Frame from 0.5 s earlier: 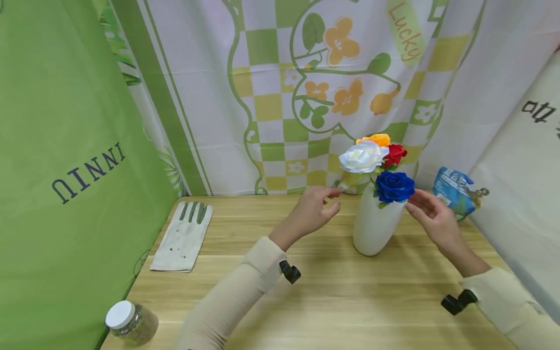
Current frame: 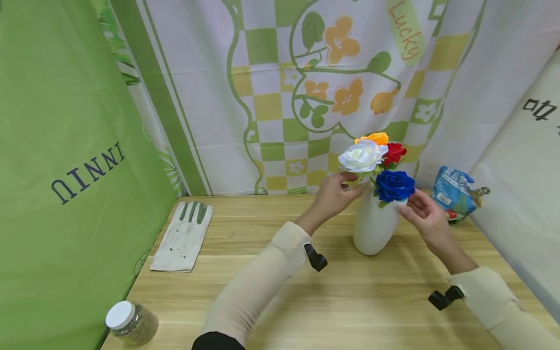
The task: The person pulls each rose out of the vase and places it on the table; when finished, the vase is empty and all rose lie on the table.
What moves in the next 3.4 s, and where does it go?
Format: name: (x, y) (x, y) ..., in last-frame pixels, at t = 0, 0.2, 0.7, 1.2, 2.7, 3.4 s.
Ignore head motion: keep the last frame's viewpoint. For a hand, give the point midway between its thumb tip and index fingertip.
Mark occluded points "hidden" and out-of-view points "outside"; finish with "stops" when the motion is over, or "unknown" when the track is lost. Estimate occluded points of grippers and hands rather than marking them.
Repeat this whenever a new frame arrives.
white rose: (362, 157) (363, 156) (363, 156) (361, 152) (371, 115) (377, 81)
left hand: (365, 182) (369, 177) (370, 171) (372, 170) (378, 141) (381, 112)

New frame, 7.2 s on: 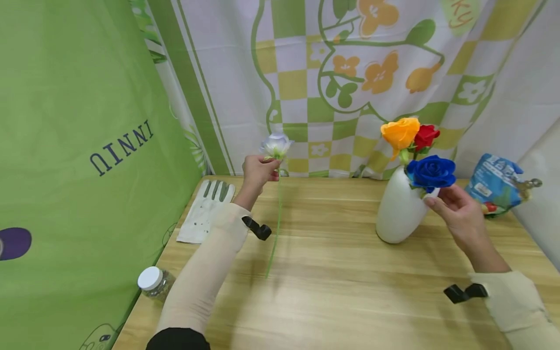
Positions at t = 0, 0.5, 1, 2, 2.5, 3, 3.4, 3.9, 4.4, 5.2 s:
white rose: (277, 146) (270, 167) (261, 182) (262, 193) stops
left hand: (284, 163) (274, 180) (265, 196) (265, 206) (267, 209) (266, 209) (263, 201) (287, 181) (337, 166) (389, 156)

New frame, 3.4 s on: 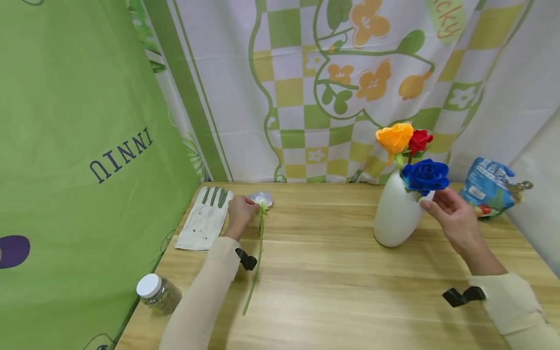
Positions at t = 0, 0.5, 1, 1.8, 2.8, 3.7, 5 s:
orange rose: (395, 138) (395, 138) (395, 138) (395, 138) (401, 137) (402, 130) (404, 112)
left hand: (261, 206) (285, 185) (334, 170) (384, 160) (402, 162) (405, 156) (408, 140)

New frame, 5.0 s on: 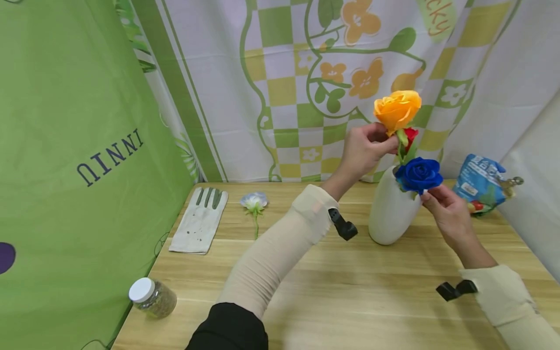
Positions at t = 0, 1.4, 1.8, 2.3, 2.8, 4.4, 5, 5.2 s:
orange rose: (396, 110) (399, 59) (405, 46) (413, 24) (408, 17) (306, 81) (282, 119) (281, 134)
left hand: (400, 138) (400, 97) (404, 88) (413, 69) (411, 60) (317, 108) (291, 140) (288, 152)

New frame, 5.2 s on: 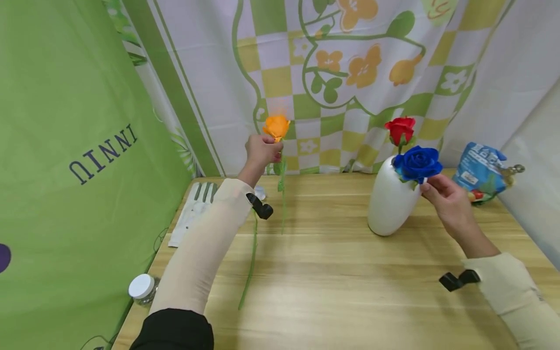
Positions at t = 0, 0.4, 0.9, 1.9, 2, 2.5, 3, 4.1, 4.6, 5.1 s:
orange rose: (277, 127) (275, 158) (275, 179) (275, 191) (275, 192) stops
left hand: (284, 146) (281, 173) (280, 194) (280, 205) (280, 205) (279, 208) (276, 203) (323, 165) (371, 153) (395, 152)

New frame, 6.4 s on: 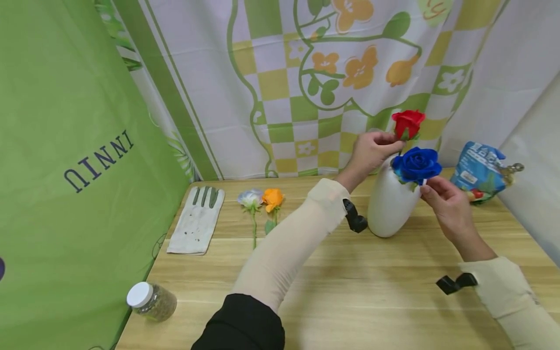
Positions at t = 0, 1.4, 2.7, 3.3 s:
red rose: (408, 123) (406, 96) outside hidden
left hand: (403, 144) (404, 121) (416, 20) unknown

